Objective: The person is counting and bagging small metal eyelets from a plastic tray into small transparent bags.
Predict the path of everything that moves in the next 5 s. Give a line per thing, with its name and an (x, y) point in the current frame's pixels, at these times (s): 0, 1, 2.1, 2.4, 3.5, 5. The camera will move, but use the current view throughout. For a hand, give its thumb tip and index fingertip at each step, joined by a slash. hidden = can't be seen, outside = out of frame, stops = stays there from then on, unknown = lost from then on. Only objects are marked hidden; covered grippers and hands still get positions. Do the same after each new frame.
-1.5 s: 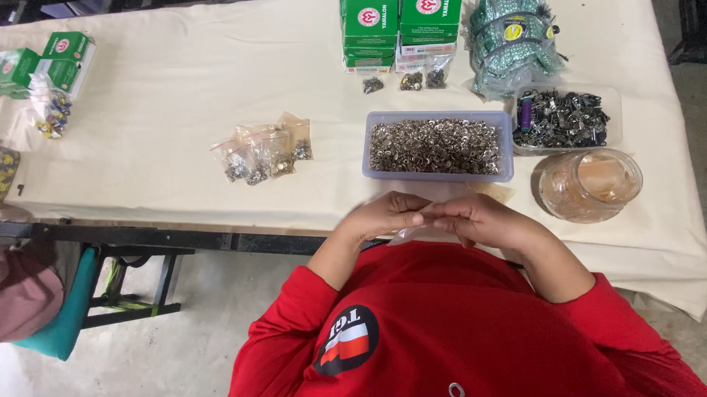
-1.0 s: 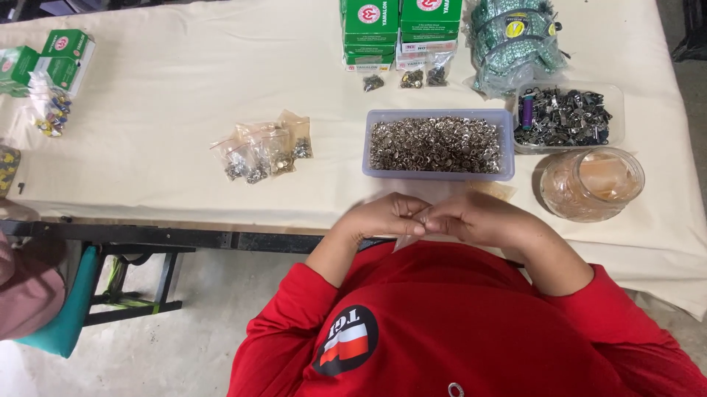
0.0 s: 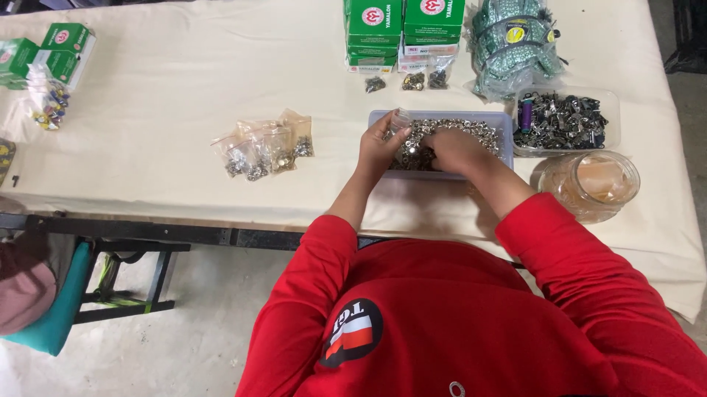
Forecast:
small transparent zip bag: (399, 124) (412, 133) (419, 138) stops
handful of metal eyelets: hidden (449, 135) (443, 119) (459, 116) (452, 119) (437, 118)
left hand: (409, 128)/(396, 109) (425, 141)/(413, 113) (429, 149)/(425, 122) stops
right hand: (433, 161)/(428, 147) (454, 132)/(447, 120) (441, 117)/(434, 106) (459, 108)/(455, 99) (448, 124)/(442, 114) (435, 127)/(427, 118)

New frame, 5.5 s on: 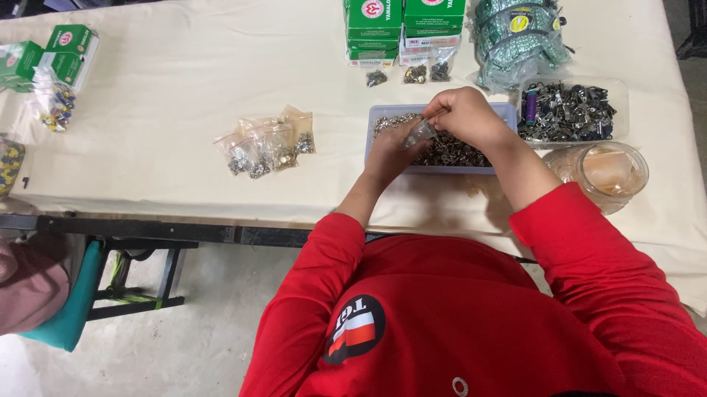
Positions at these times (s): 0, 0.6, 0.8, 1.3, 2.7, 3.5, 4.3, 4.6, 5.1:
handful of metal eyelets: hidden hidden hidden (454, 120) (435, 122) (441, 117) (431, 117) (438, 117) hidden
right hand: (438, 120)/(426, 114) (448, 114)/(437, 114) (460, 137)/(445, 135) (454, 128)/(446, 118) (437, 128)/(428, 124) (441, 123)/(434, 114) (439, 123)/(427, 114) (442, 117)/(434, 106) (451, 143)/(442, 139)

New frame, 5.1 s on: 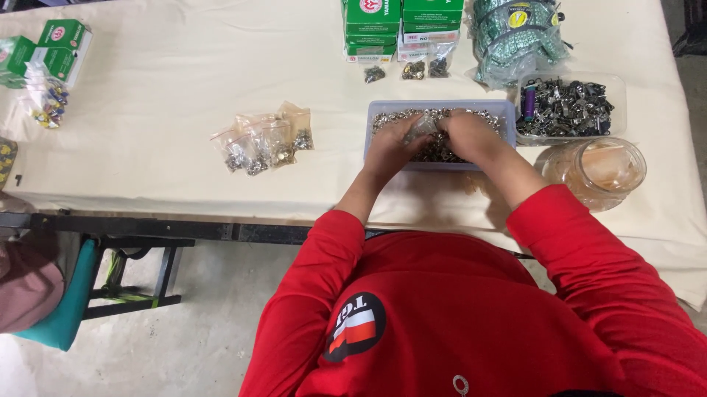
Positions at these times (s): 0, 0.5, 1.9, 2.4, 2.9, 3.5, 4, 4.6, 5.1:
handful of metal eyelets: hidden hidden hidden hidden hidden hidden hidden (454, 116) (430, 116)
right hand: (450, 140)/(441, 135) (453, 114)/(448, 109) (444, 112)/(435, 108) (439, 117)/(429, 112) (445, 140)/(442, 131) (466, 114)/(462, 108) (444, 146)/(439, 134) (454, 116)/(451, 108) (433, 112)/(430, 103)

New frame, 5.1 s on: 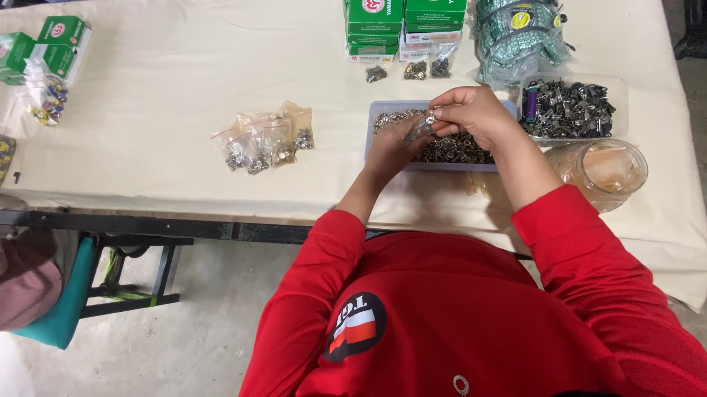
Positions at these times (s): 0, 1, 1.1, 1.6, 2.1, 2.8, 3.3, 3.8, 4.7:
left hand: (434, 138)/(429, 112) (435, 138)/(430, 113) (434, 138)/(429, 112) (435, 138)/(428, 112) (436, 138)/(429, 112) (435, 137)/(430, 112) (432, 138)/(427, 112) (433, 138)/(425, 116) (418, 118)/(424, 97)
right hand: (435, 113)/(432, 104) (439, 119)/(431, 112) (437, 119)/(431, 112) (443, 112)/(438, 104) (435, 116)/(432, 109) (435, 119)/(430, 113) (442, 116)/(431, 111) (437, 120)/(421, 112) (423, 120)/(421, 120)

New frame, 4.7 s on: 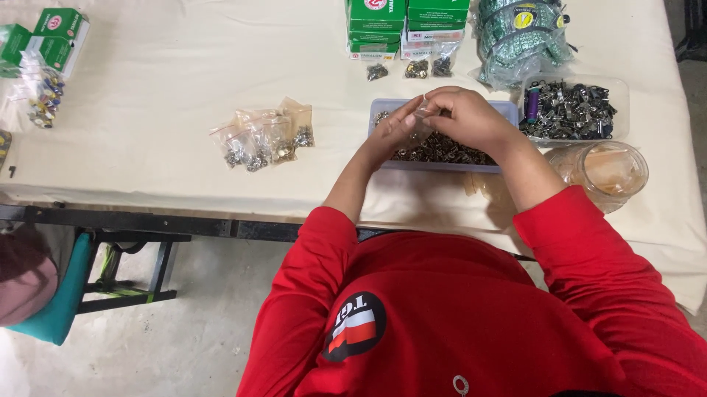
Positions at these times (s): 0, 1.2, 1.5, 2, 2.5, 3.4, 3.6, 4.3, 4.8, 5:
small transparent zip bag: (418, 124) (264, 156) (271, 158) (272, 165) stops
small transparent zip bag: hidden (489, 185) (478, 189) (438, 171) (438, 179) (430, 192) (432, 206) (407, 152) (409, 126) (410, 123)
left hand: (418, 118)/(425, 96) (269, 172)/(243, 151) (274, 164)/(240, 147) (443, 200)/(442, 159) (441, 186)/(443, 163) (437, 201)/(444, 184) (437, 210)/(442, 189) (414, 149)/(419, 134) (421, 134)/(415, 114) (424, 132)/(417, 109)
right hand: (424, 120)/(421, 120) (495, 193)/(496, 182) (485, 201)/(495, 193) (443, 188)/(442, 189) (429, 191)/(436, 194) (440, 188)/(428, 177) (437, 202)/(424, 195) (438, 134)/(431, 125) (442, 141)/(432, 134) (450, 125)/(448, 115)

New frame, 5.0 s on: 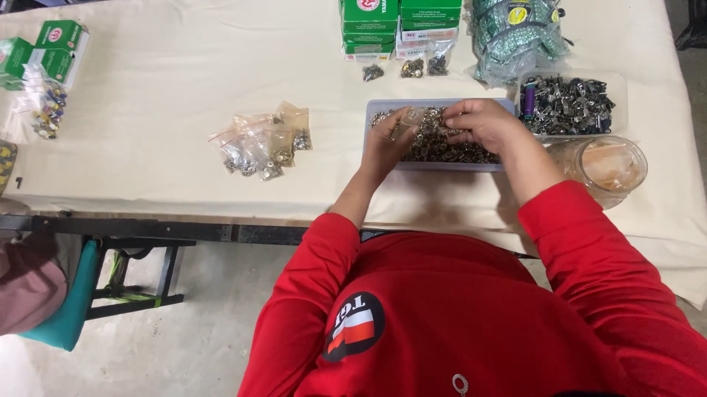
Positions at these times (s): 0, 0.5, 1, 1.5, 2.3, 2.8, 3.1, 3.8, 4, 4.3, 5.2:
handful of metal eyelets: (449, 125) (456, 115) (435, 111) (435, 110) (430, 112) (442, 108) (436, 108) (451, 106) (445, 105) (429, 112) (439, 109)
left hand: (420, 131)/(413, 109) (427, 134)/(422, 110) stops
right hand: (447, 123)/(445, 114) (456, 110)/(451, 100) (435, 104)/(430, 99) (435, 109)/(428, 105) (434, 109)/(424, 103) (440, 111)/(429, 105) (437, 107)/(429, 100) (446, 98)/(438, 90) (448, 108)/(435, 96) (437, 110)/(423, 105) (438, 119)/(425, 105)

